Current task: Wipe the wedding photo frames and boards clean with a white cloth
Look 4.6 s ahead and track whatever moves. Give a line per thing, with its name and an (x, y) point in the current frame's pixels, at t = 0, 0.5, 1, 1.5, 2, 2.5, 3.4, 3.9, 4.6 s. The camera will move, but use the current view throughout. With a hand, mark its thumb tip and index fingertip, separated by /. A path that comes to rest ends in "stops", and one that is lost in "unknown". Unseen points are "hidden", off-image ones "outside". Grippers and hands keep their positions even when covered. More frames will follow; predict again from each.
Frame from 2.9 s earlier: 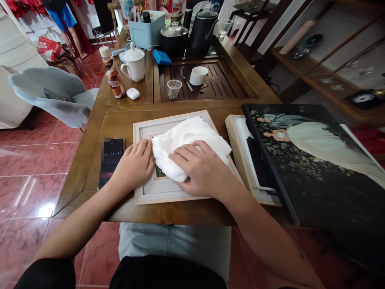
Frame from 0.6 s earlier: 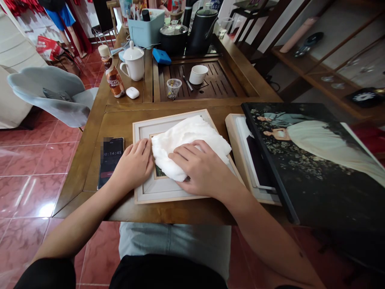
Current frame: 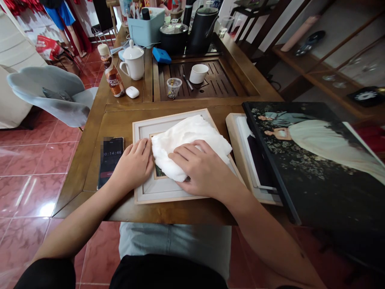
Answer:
right hand: (176, 173)/(171, 160) (176, 173)/(172, 161) (175, 173)/(170, 161) (174, 174)/(171, 160) (175, 174)/(171, 160) (175, 173)/(171, 160) (173, 176)/(167, 159) (170, 175)/(166, 156) (170, 181)/(168, 166)

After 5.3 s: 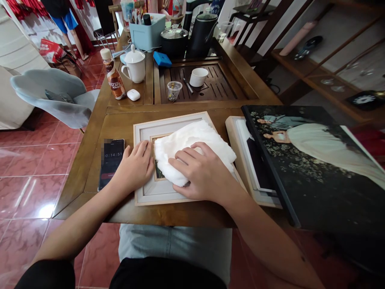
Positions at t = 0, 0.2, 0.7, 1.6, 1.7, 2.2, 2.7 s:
left hand: (152, 159)/(152, 143) (153, 159)/(152, 144) (156, 161)/(153, 147) (155, 160)/(154, 147) (155, 159)/(154, 146) (153, 157)/(143, 140) (153, 157)/(146, 144)
right hand: (172, 179)/(172, 166) (172, 183)/(171, 170) (173, 182)/(174, 172) (175, 175)/(173, 164) (176, 173)/(172, 161) (185, 168)/(180, 154) (192, 168)/(187, 155)

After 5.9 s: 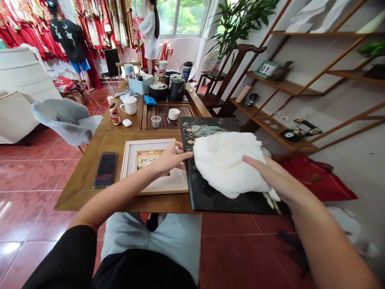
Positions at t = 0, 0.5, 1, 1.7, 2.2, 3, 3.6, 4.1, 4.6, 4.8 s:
white cloth: (230, 163) (168, 158) (160, 162) (159, 164) (158, 163) (159, 163) (158, 164) (153, 161) (158, 161) (161, 158)
black wedding photo board: (224, 165) (163, 164) (154, 164) stops
left hand: (192, 153)/(185, 149) (142, 155)/(136, 152) (138, 159)/(134, 155) (139, 160)/(134, 157) (131, 152)/(130, 159) (134, 147)/(133, 157) (134, 146)/(132, 156) (135, 149)/(139, 149) (140, 157)/(144, 150) (141, 156)/(144, 148)
right hand: (238, 157)/(234, 154) (176, 153)/(179, 157) (166, 158)/(173, 166) (165, 160)/(176, 168) (165, 158)/(175, 166) (166, 159)/(176, 165) (167, 158)/(177, 165) (145, 176)/(145, 160) (158, 178)/(150, 165) (160, 175)/(153, 163)

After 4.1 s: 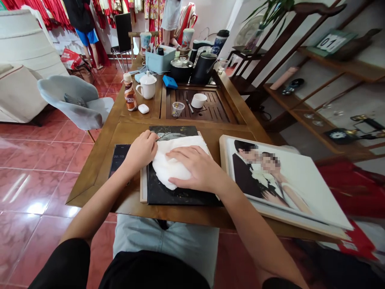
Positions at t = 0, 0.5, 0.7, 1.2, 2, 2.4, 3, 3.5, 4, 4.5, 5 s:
white cloth: (179, 160) (182, 159) (186, 156) (190, 153) stops
left hand: (154, 142)/(157, 141) (158, 151)/(163, 143) (160, 150)/(163, 140) (159, 150)/(161, 144) (158, 150)/(162, 144) (172, 171)/(164, 142) (173, 182)/(167, 144) stops
right hand: (168, 179)/(167, 157) (181, 180)/(171, 163) (184, 177)/(175, 161) (185, 174)/(179, 162) (186, 176)/(180, 164) (187, 174)/(180, 162) (185, 176)/(178, 163) (186, 174)/(180, 163) (189, 174)/(181, 165) (188, 175)/(182, 165) (188, 176)/(178, 161)

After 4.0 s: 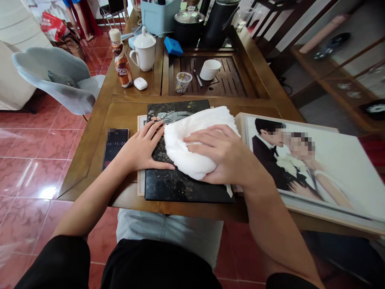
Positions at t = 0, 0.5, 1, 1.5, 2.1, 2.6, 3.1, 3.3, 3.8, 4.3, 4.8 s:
white cloth: (197, 140) (196, 141) (196, 139) (199, 134) (192, 139) (199, 131) (200, 131) (195, 136) (198, 131) (201, 126) (211, 123)
right hand: (195, 163)/(186, 152) (194, 164)/(186, 152) (194, 165)/(182, 148) (195, 162)/(185, 146) (193, 166)/(183, 151) (193, 160)/(186, 144) (195, 159)/(187, 144) (193, 164)/(184, 150) (193, 158)/(185, 143) (195, 152)/(186, 132) (197, 145)/(186, 128)

